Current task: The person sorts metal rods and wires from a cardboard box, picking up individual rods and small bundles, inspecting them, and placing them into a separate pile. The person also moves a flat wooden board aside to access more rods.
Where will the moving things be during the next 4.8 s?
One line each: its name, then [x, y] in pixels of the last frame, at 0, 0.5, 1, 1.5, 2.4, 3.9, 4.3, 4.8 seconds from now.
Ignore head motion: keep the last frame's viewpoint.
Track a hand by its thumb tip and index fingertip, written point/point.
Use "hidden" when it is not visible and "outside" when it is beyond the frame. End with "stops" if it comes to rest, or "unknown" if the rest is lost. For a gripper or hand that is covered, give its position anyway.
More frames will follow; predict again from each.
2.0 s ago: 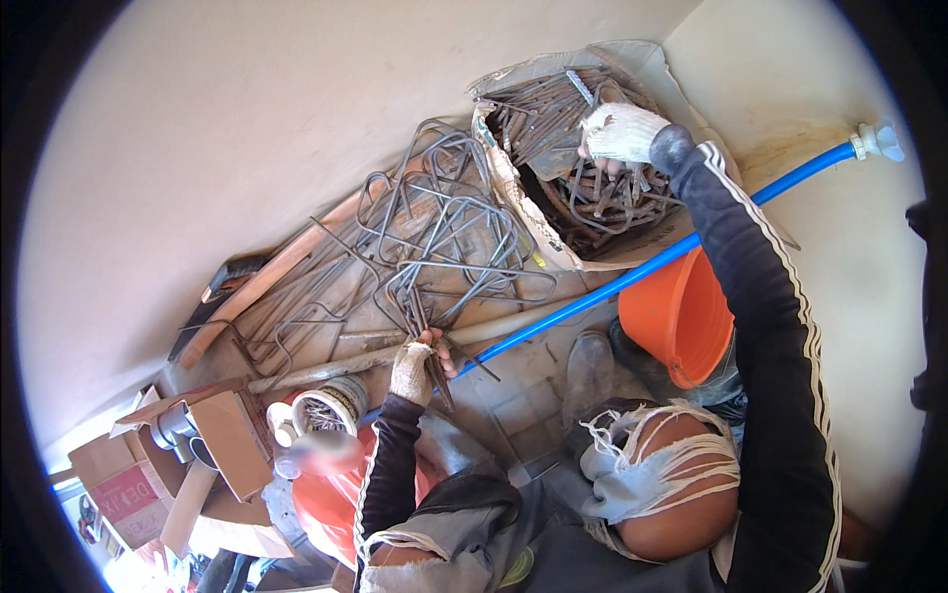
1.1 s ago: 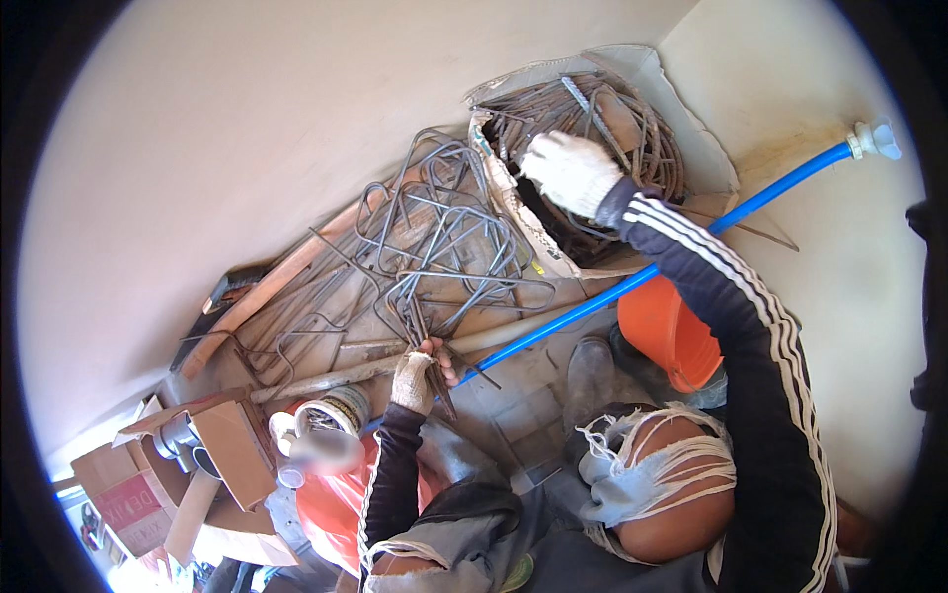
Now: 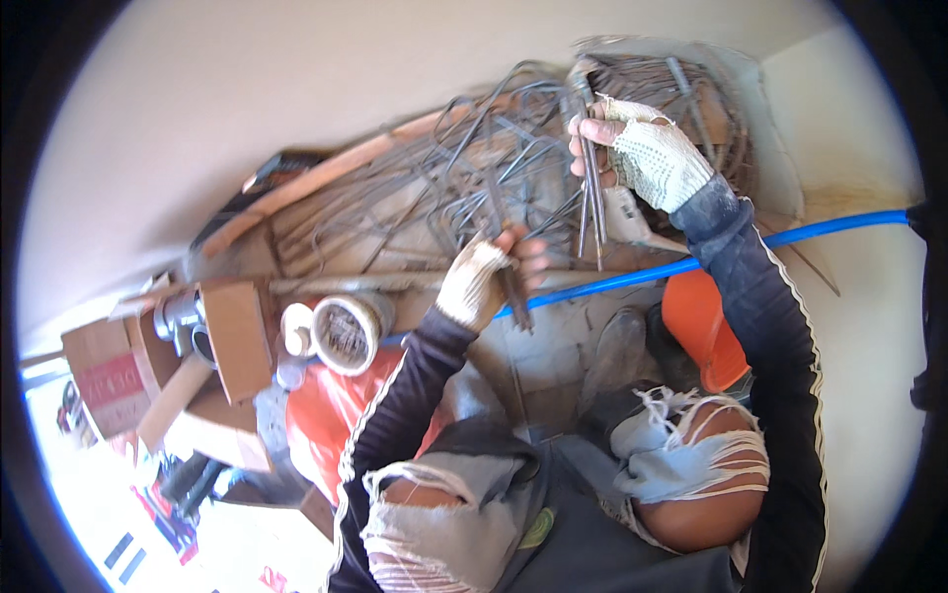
large bundle of short rusty rods: [505, 252] [502, 258] [505, 278] [475, 276] stops
small bunch of thin metal rods: [590, 170] [525, 251] hidden hidden hidden hidden hidden hidden
left hand: [495, 241]/[521, 231] [491, 251]/[522, 235] [487, 259]/[510, 250] [491, 278]/[491, 272] [481, 288]/[482, 272] stops
right hand: [587, 119]/[577, 133] [515, 194]/[513, 177] [515, 251]/[502, 224] [628, 100]/[618, 77] [614, 79]/[620, 75] [628, 77]/[631, 79] [624, 79]/[626, 60] [609, 75]/[618, 62]

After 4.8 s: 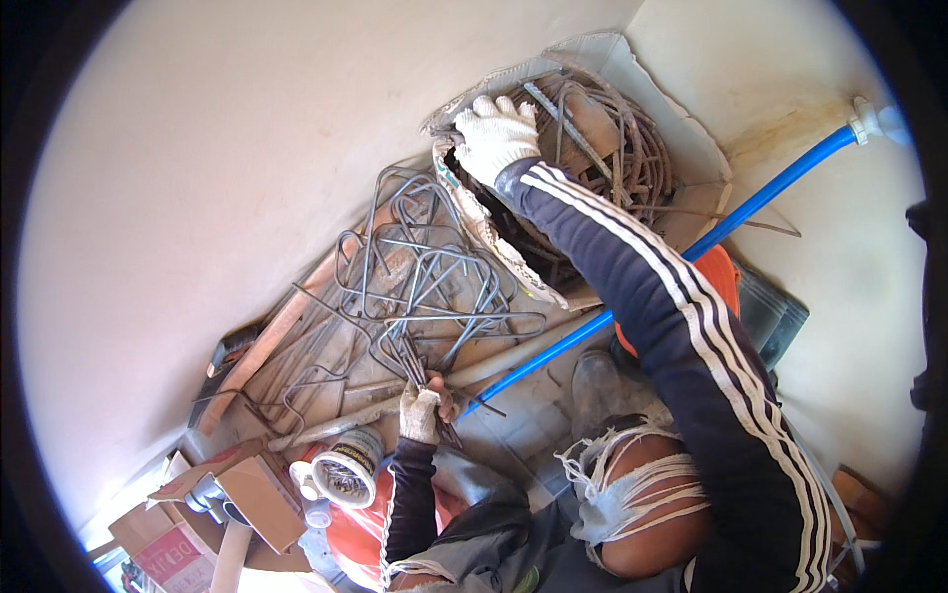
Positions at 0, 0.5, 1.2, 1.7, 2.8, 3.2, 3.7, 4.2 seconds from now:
short thin metal rod: hidden hidden hidden [500, 115] [532, 218] hidden hidden hidden
straight rusty metal rod: hidden hidden hidden hidden hidden hidden [570, 67] [617, 71]
left hand: [434, 389]/[435, 377] [439, 392]/[436, 378] [436, 391]/[437, 380] [436, 390]/[436, 378] [415, 370]/[442, 359] [416, 363]/[428, 363] [442, 390]/[441, 383] [441, 392]/[442, 385]
right hand: [465, 145]/[469, 124] [546, 220]/[546, 208] [520, 125]/[505, 110] [519, 113]/[511, 107] [533, 225]/[517, 225] [557, 246]/[549, 238] [605, 96]/[605, 82] [642, 126]/[651, 124]

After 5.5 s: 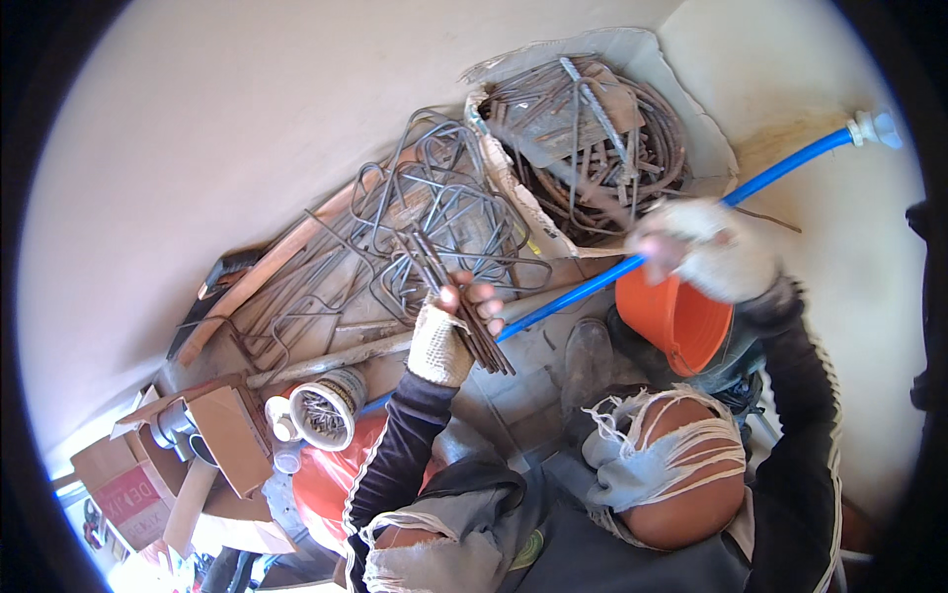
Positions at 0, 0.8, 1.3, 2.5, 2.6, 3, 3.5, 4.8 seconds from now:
large bundle of short rusty rods: [456, 304] [429, 351] stops
flat rusty hoe blade: [576, 120] [576, 120] [576, 120] [579, 120] [576, 120] [577, 101] [572, 135] [710, 71]
thick gray ribbed rebar piece: [601, 114] [601, 114] [601, 114] [599, 118] [595, 122] [527, 183] stops
left hand: [438, 288]/[467, 278] [418, 339]/[424, 332] [420, 339]/[426, 335] [423, 343]/[429, 340] stops
right hand: [648, 249]/[645, 258] [629, 86]/[636, 70] [631, 94]/[627, 76] [609, 89]/[626, 95] [609, 92]/[622, 94] [627, 71]/[649, 82] [670, 136]/[665, 139] [786, 160]/[793, 132]

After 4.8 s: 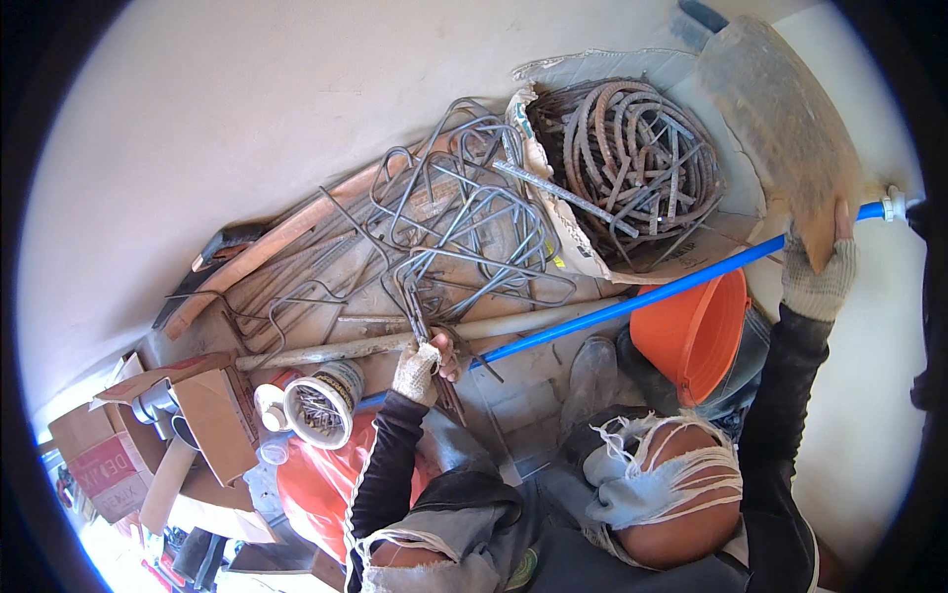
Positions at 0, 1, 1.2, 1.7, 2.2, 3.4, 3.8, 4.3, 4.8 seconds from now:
large bundle of short rusty rods: [432, 350] [384, 348] [376, 345] [376, 344] [363, 346] [390, 327] [397, 328] [403, 335] [402, 339]
flat rusty hoe blade: [782, 130] [498, 353] [494, 353] [510, 364] [486, 349] [561, 211] [641, 162] [748, 135] [723, 135]
left hand: [432, 342]/[440, 343] [388, 337]/[382, 285] [383, 334]/[372, 282] [386, 334]/[383, 298] [382, 347]/[372, 280] [390, 312]/[395, 280] [395, 318]/[402, 302] [402, 328]/[406, 310] [399, 329]/[406, 310]
right hand: [821, 221]/[830, 193] [618, 375]/[579, 381] [619, 375]/[584, 380] [634, 410]/[615, 417] [614, 374]/[584, 375] [672, 216]/[637, 200] [732, 232]/[745, 175] [803, 169]/[795, 167] [760, 178]/[767, 166]

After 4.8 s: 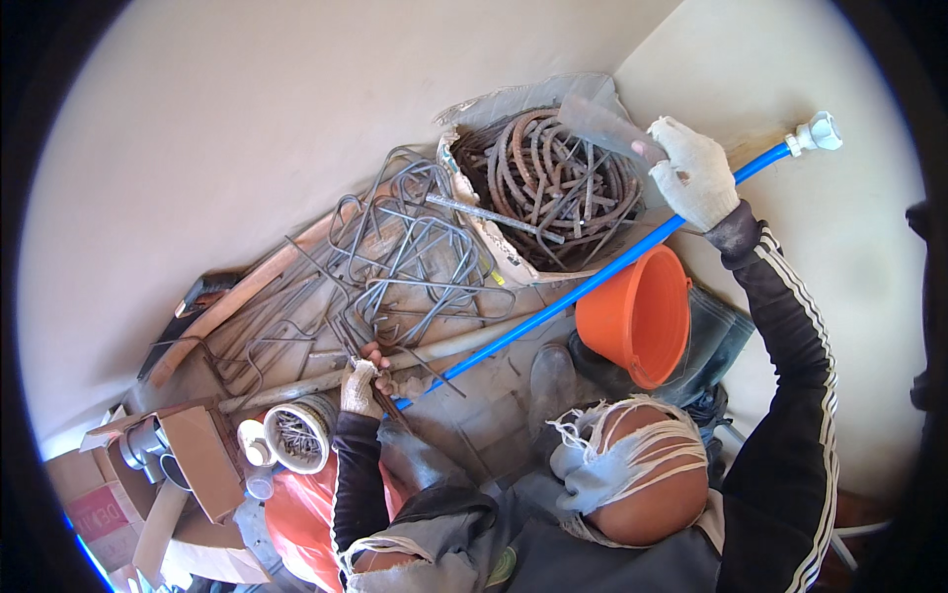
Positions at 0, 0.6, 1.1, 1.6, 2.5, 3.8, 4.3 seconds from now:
large bundle of short rusty rods: [369, 371] [367, 372] [366, 376] [366, 378] [371, 383] [372, 377] [390, 338]
flat rusty hoe blade: [610, 130] [603, 192] [593, 197] stops
short dark metal rod: hidden hidden hidden hidden hidden [481, 116] [465, 237]
left hand: [365, 360]/[370, 345] [365, 366]/[369, 348] [367, 369]/[370, 352] [369, 371]/[372, 356] [385, 378]/[385, 366] [380, 372]/[381, 359] [353, 321]/[387, 308]
right hand: [654, 158]/[658, 146] [629, 243]/[622, 225] [519, 126]/[512, 120] [507, 143]/[520, 137] [530, 124]/[546, 118] [488, 119]/[485, 112] [459, 182]/[444, 183]

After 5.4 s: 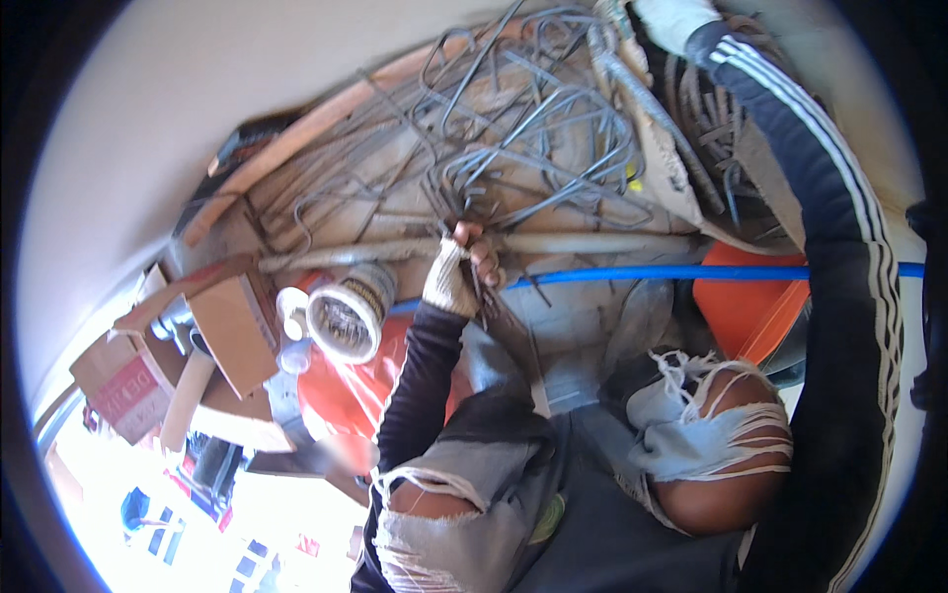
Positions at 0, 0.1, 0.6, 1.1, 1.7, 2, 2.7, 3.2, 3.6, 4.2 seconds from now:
large bundle of short rusty rods: [468, 249] [467, 252] [473, 250] [470, 251] [466, 254] [469, 257] [472, 250] [488, 246] stops
short rusty metal rod: hidden hidden hidden hidden outside [695, 85] [481, 277] hidden hidden hidden
left hand: [450, 230]/[473, 233] [450, 227]/[475, 230] [490, 272]/[484, 220] [472, 251]/[479, 223] [455, 240]/[470, 230] [453, 242]/[472, 221] [468, 234]/[487, 219] [498, 237]/[509, 236] [505, 235]/[516, 227] [507, 240]/[519, 238]
right hand: [647, 17]/[661, 20] [650, 16]/[662, 19] [652, 3]/[656, 1] outside [739, 5]/[734, 12] [719, 84]/[728, 66] [493, 297]/[489, 289] [496, 232]/[484, 205] [476, 231]/[472, 209] [381, 179]/[368, 162]

